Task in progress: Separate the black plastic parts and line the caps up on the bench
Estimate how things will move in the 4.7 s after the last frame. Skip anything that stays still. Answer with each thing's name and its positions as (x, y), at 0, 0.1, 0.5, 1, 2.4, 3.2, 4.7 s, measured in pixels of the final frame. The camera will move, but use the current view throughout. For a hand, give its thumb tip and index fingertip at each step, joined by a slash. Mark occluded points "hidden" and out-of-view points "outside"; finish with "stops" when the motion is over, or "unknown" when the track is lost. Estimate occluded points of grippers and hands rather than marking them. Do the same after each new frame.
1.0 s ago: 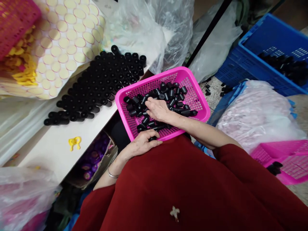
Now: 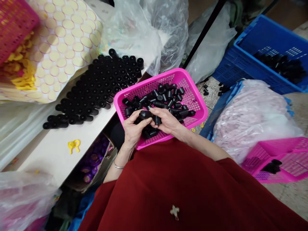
black plastic cap: (157, 120) (158, 115) (156, 113) (155, 114) hidden (50, 136) (50, 136)
black plastic cylindrical part: (145, 115) (144, 116) (153, 121) (152, 122) hidden (82, 134) (142, 125)
left hand: (151, 118)/(146, 112) (151, 119)/(146, 114) (156, 125)/(154, 124) (156, 126)/(155, 125) (51, 141)/(57, 141) (72, 122)/(80, 122) (141, 124)/(144, 124)
right hand: (150, 110)/(150, 113) (154, 107)/(154, 108) (155, 106)/(153, 105) (153, 109)/(151, 107) (152, 117)/(152, 113) (146, 117)/(143, 116) (160, 109)/(165, 103)

